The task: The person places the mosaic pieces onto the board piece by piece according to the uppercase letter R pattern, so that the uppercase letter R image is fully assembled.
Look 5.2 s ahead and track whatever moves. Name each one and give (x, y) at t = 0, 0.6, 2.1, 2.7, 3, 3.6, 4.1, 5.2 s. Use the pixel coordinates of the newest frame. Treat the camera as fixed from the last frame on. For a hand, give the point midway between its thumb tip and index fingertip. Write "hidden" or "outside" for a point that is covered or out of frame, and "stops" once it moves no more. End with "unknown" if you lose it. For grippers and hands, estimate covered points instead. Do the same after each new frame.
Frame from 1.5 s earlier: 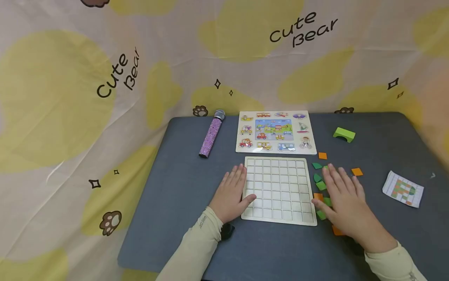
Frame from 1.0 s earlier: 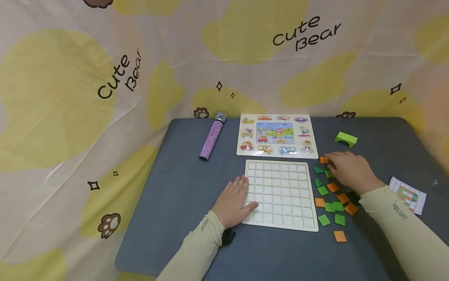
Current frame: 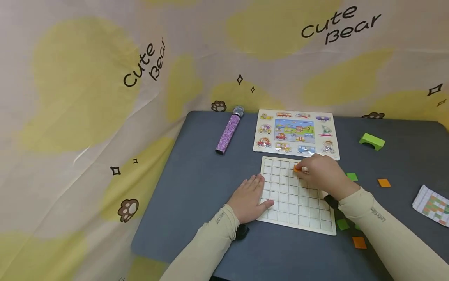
orange square tile: (297, 169) (285, 172) stops
light green square tile: (352, 177) (352, 177) (352, 177) (352, 176) (352, 175) (324, 170) (299, 174) (293, 173)
right hand: (295, 174) (283, 176) (352, 178) (349, 178) (349, 179) (322, 174) (296, 177) (300, 179)

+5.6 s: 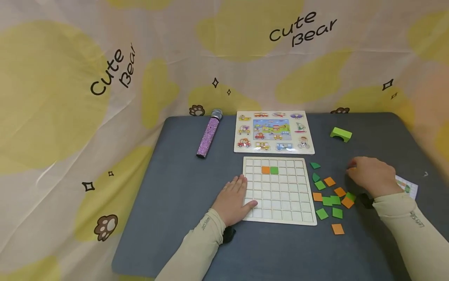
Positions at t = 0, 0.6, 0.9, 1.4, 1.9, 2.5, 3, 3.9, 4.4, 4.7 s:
orange square tile: (338, 170) (317, 168) (289, 170) (281, 170) stops
dark green quarter-circle tile: (315, 165) (315, 165) hidden hidden hidden (315, 165) (309, 168) (290, 170) stops
right hand: (344, 171) (317, 174) (289, 176) (280, 176) (305, 164) (313, 167) (305, 171) (287, 173) (288, 174) (287, 177)

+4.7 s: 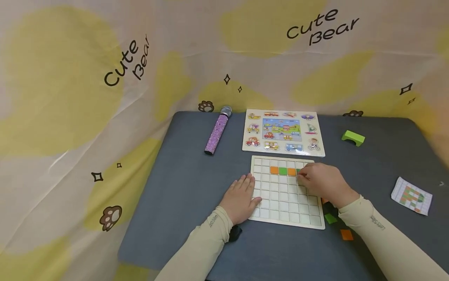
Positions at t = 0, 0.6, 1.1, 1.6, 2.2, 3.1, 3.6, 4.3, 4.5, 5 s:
light green square tile: (329, 189) (329, 189) (328, 188) (315, 185) (275, 179) stops
right hand: (296, 179) (334, 179) (326, 193) (312, 189) (276, 184) (319, 189) (360, 198) (339, 207) (332, 205) (321, 200)

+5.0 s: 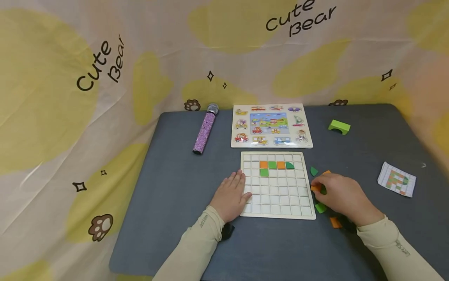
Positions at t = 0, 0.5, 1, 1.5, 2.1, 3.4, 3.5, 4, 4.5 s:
orange square tile: (315, 188) (280, 183) (264, 181) stops
light green square tile: (348, 190) (348, 190) (348, 190) (348, 190) hidden (350, 186) (350, 185) (303, 178) (273, 180)
right hand: (310, 191) (276, 189) (262, 187) (262, 187) (335, 184) (349, 190) (349, 190) (303, 184) (274, 187)

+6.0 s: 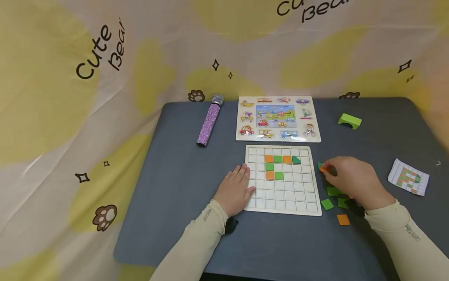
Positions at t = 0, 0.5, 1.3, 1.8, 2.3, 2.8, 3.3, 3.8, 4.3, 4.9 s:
orange square tile: (323, 169) (288, 177) stops
dark green quarter-circle tile: (320, 165) (320, 165) (320, 165) (320, 165) (321, 167) (321, 167) (324, 170) (304, 178) (301, 176) (298, 176)
right hand: (319, 176) (286, 182) (296, 183) (331, 175) (324, 171) (318, 169) (319, 174) (306, 178) (298, 178) (296, 176)

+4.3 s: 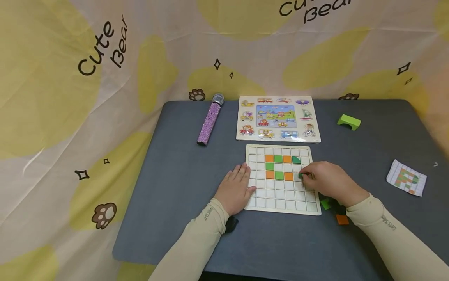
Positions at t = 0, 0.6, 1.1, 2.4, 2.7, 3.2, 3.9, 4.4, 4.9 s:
light green square tile: (332, 191) (332, 191) (332, 191) (332, 191) (332, 191) (332, 191) (332, 191) (330, 189) (296, 167)
right hand: (298, 178) (296, 176) (295, 176) (293, 182) (297, 181) (293, 180) (326, 176) (326, 192) (296, 174)

